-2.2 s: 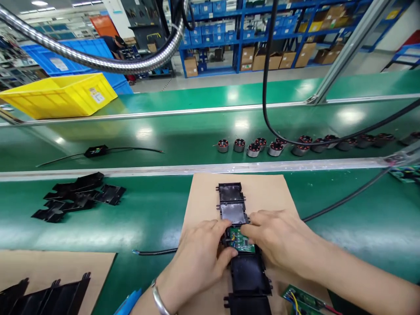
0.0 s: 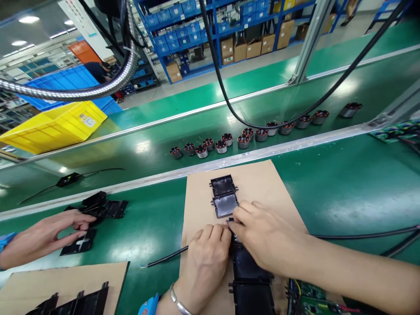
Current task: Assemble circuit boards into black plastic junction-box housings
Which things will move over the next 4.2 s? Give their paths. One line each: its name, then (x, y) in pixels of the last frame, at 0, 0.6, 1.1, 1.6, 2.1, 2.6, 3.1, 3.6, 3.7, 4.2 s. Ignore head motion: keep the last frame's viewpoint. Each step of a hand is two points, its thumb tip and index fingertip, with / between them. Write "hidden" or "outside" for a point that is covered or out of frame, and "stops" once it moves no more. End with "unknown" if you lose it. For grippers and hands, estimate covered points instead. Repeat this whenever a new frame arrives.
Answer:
black housing with green circuit board and cables: (234, 234) (242, 233) (241, 231) (244, 229) stops
left hand: (220, 239)/(227, 236) (228, 242)/(236, 235) (240, 246)/(240, 224) (237, 259)/(233, 224) (232, 246)/(250, 236) (236, 249)/(248, 239) (234, 247)/(247, 242) (225, 251)/(248, 238) (226, 250)/(249, 238) (229, 252)/(251, 240)
right hand: (239, 236)/(239, 236) (250, 234)/(243, 232) (242, 232)/(240, 220) (259, 231)/(245, 214) (272, 223)/(265, 228) (270, 229)/(265, 236) (265, 220)/(269, 232) (263, 224)/(270, 234) (262, 223)/(269, 236) (267, 228)/(262, 227)

